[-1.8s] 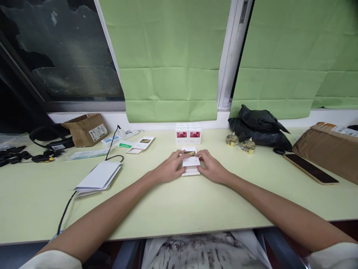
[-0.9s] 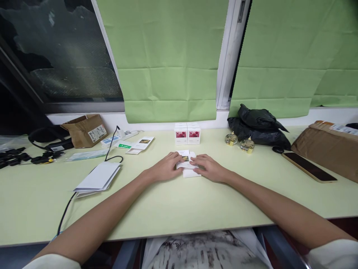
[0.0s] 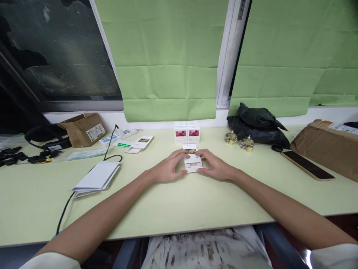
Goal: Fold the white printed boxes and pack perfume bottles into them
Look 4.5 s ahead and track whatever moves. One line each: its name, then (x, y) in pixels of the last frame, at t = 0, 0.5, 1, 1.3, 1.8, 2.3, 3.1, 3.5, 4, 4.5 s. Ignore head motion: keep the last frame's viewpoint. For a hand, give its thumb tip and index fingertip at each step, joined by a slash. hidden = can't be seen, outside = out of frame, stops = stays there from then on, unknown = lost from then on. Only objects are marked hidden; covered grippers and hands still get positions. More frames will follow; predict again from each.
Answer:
left hand: (187, 172)/(192, 157) (191, 172)/(193, 157) (190, 169)/(193, 157) (190, 166)/(193, 157) (190, 163)/(192, 158) (189, 162)/(192, 157) (185, 158)/(184, 151) (186, 157)/(179, 144) (187, 158)/(180, 139) (187, 158)/(180, 140)
right hand: (199, 171)/(195, 155) (199, 167)/(197, 155) (200, 165)/(198, 165) (200, 165)/(198, 167) (200, 163)/(194, 154) (199, 163)/(195, 159) (200, 159)/(197, 150) (201, 159)/(200, 148) (201, 159)/(201, 139) (201, 159)/(201, 140)

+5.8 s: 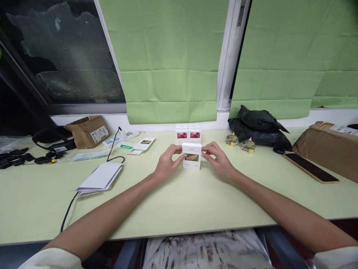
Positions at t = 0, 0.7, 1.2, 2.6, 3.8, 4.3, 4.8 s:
white box with yellow picture: (192, 157) (193, 159) (194, 161) (193, 160) (193, 159) (193, 159) (176, 147)
left hand: (185, 155)/(185, 149) (179, 157)/(187, 155) (187, 159)/(189, 152) (186, 154)/(188, 152) (178, 156)/(179, 140) (192, 165)/(189, 158) (175, 150)/(172, 146)
right hand: (204, 154)/(199, 150) (204, 151)/(201, 153) (204, 154)/(200, 153) (205, 154)/(200, 152) (210, 148)/(207, 142) (206, 155)/(204, 156) (205, 156)/(203, 155)

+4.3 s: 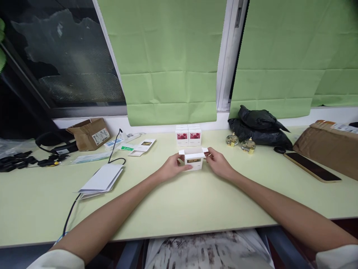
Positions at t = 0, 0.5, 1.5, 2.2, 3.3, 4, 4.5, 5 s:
white box with yellow picture: (193, 160) (176, 149) stops
white box with yellow picture: (143, 146) (143, 146) (147, 146) (146, 146) (196, 147) (199, 155) (200, 157) (199, 164)
left hand: (192, 166)/(189, 159) (175, 152)/(172, 147) (152, 148)/(143, 147) (152, 148)/(141, 146) (193, 163)/(187, 147) (187, 161)/(194, 149) (194, 171)/(197, 153) (192, 168)/(195, 161)
right hand: (206, 156)/(204, 157) (205, 157)/(203, 156) (205, 158)/(202, 157) (204, 159)/(201, 157) (211, 155)/(204, 160) (209, 151)/(207, 146) (208, 150)/(209, 142) (204, 167)/(203, 158)

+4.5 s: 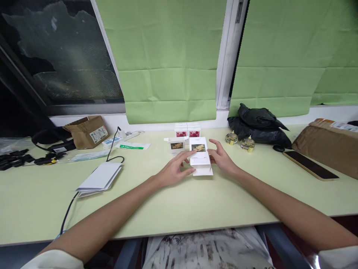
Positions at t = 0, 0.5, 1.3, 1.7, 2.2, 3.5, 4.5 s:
white box with yellow picture: (200, 155) (198, 162) (194, 161) (195, 161) (192, 160) (190, 156) (191, 156)
left hand: (193, 169)/(196, 151) (191, 167)/(195, 159) (186, 168)/(194, 161) (186, 166)/(194, 159) (184, 166)/(191, 160) (191, 165)/(193, 160) (191, 165)/(194, 160)
right hand: (207, 149)/(209, 140) (203, 165)/(202, 156) (204, 168)/(195, 156) (204, 166)/(195, 156) (199, 166)/(193, 157) (200, 167)/(196, 167) (200, 162)/(194, 158)

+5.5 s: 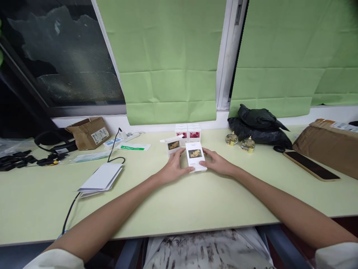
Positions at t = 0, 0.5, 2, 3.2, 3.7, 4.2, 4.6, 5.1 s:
left hand: (193, 169)/(187, 149) (190, 162)/(186, 144) (185, 158)/(187, 153) (188, 161)/(191, 152) (187, 160)/(190, 153) (189, 161)/(190, 154) stops
right hand: (200, 163)/(197, 148) (202, 161)/(203, 144) (209, 152)/(203, 153) (206, 155)/(200, 153) (204, 158)/(200, 155) (202, 160)/(199, 157) (202, 160)/(199, 149) (203, 161)/(207, 140)

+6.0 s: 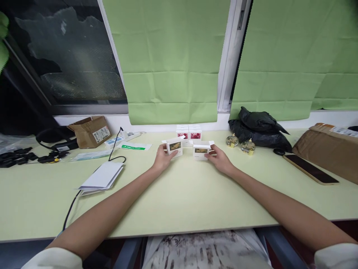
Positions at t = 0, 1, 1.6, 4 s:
left hand: (178, 150)/(168, 146) (175, 152)/(173, 146) (175, 152)/(174, 145) (134, 163)/(135, 153)

